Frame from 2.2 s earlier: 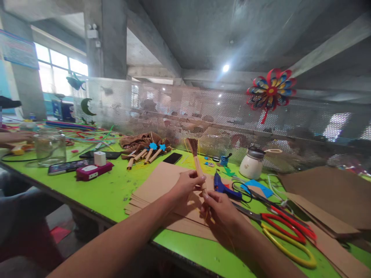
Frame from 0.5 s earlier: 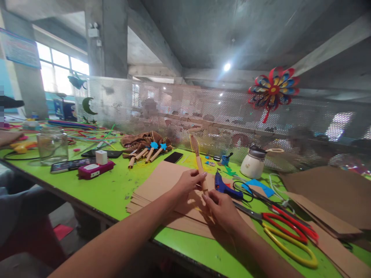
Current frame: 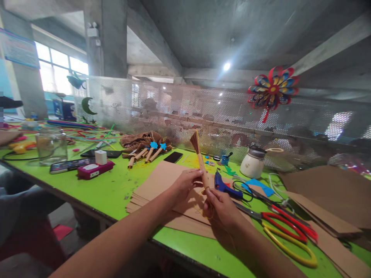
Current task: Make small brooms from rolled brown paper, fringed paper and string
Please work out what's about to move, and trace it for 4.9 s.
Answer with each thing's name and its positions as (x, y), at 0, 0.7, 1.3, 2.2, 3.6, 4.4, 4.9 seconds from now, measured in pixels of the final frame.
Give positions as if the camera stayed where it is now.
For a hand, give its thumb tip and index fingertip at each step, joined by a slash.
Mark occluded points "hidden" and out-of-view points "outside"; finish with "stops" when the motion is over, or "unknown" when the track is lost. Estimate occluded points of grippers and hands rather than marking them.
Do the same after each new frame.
small brown paper broom with yellow string: (202, 164) (201, 165) (201, 167) (202, 165) (196, 163) (220, 184) (217, 180)
left hand: (205, 172)/(208, 176) (207, 172)/(205, 176) (207, 172)/(204, 176) (207, 171)/(205, 175) (200, 168)/(198, 172) (215, 194)/(214, 196) (215, 190)/(213, 191)
right hand: (205, 191)/(203, 201) (203, 192)/(201, 197) (207, 191)/(208, 197) (211, 192)/(212, 194) (210, 190)/(209, 195) (249, 162)/(247, 170) (253, 163)/(249, 166)

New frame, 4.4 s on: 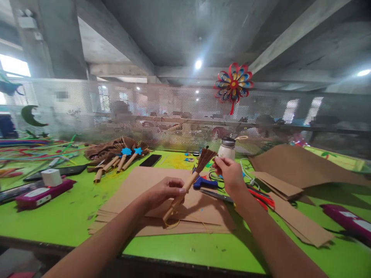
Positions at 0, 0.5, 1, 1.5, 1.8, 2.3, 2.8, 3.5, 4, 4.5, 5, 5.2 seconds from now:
small brown paper broom with yellow string: (190, 182) (187, 179) (187, 179) (192, 179) (192, 181) (190, 181) (166, 164) (165, 168) (166, 170) (159, 178) stops
left hand: (186, 193)/(186, 195) (185, 189)/(185, 190) (190, 192)/(190, 178) (187, 184)/(191, 194) (185, 180)/(189, 189) (189, 190)/(196, 193) (171, 166)/(174, 168) (169, 168)/(172, 171) (171, 168)/(172, 172) (164, 176)/(165, 179) unknown
right hand: (214, 156)/(215, 163) (218, 156)/(217, 159) (192, 175)/(191, 182) (194, 174)/(195, 181) (195, 172)/(197, 179) (195, 174)/(191, 178) (183, 185)/(174, 188) (174, 202)/(175, 213) (171, 206)/(170, 219) (198, 277)/outside (190, 199)/(189, 210) (186, 200)/(188, 210)

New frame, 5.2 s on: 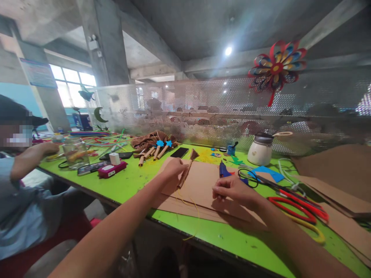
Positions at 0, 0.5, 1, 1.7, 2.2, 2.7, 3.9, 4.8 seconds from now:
small brown paper broom with yellow string: (187, 168) (187, 168) (187, 168) (187, 168) (187, 168) (189, 166) (208, 152) (202, 154)
left hand: (186, 166)/(183, 167) (225, 173)/(221, 175) (224, 175)/(221, 179) (229, 186)/(226, 195) (208, 159)/(205, 164) (193, 169)/(187, 171) (209, 158)/(215, 159) (205, 157)/(211, 156)
right hand: (214, 189)/(215, 197) (220, 175)/(220, 180) (220, 174)/(219, 176) (222, 182)/(217, 180) (224, 172)/(223, 175) (223, 175)/(223, 182) (209, 177)/(205, 181) (206, 193)/(200, 187)

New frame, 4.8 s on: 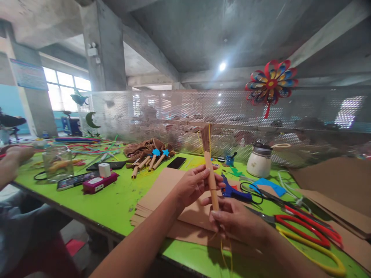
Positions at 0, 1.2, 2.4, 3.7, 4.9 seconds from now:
small brown paper broom with yellow string: (209, 168) (214, 167) (208, 169) (199, 166) (205, 173)
left hand: (211, 171)/(216, 169) (212, 172)/(220, 171) (214, 172)/(217, 170) (199, 164)/(203, 160) (204, 170)/(210, 166)
right hand: (214, 215)/(205, 206) (214, 198)/(214, 213) (216, 194)/(209, 206) (213, 201)/(213, 210) (213, 205)/(217, 215)

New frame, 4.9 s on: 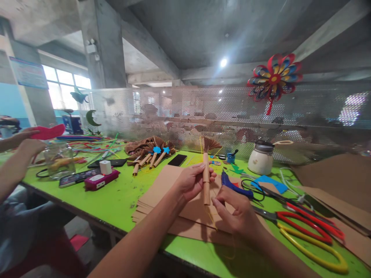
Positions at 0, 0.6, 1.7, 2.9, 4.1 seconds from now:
small brown paper broom with yellow string: (206, 170) (208, 162) (209, 168) (214, 163) (206, 166)
left hand: (205, 167)/(211, 163) (211, 166)/(214, 165) (212, 168)/(217, 164) (224, 175)/(220, 172) (212, 168)/(214, 172)
right hand: (215, 202)/(218, 212) (210, 199)/(212, 204) (213, 195)/(209, 203) (219, 199)/(217, 204) (211, 191)/(206, 190)

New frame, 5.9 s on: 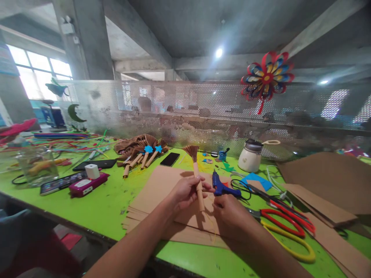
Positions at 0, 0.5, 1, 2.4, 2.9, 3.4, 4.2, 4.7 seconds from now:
small brown paper broom with yellow string: (197, 178) (197, 173) (200, 168) (219, 181) (222, 185) (225, 188) (223, 183) (231, 182)
left hand: (201, 178)/(204, 180) (200, 175)/(203, 176) (202, 174)/(206, 173) (217, 189)/(218, 197) (217, 193)/(220, 202) (218, 195)/(221, 205) (220, 196)/(216, 199) (220, 200)/(216, 204)

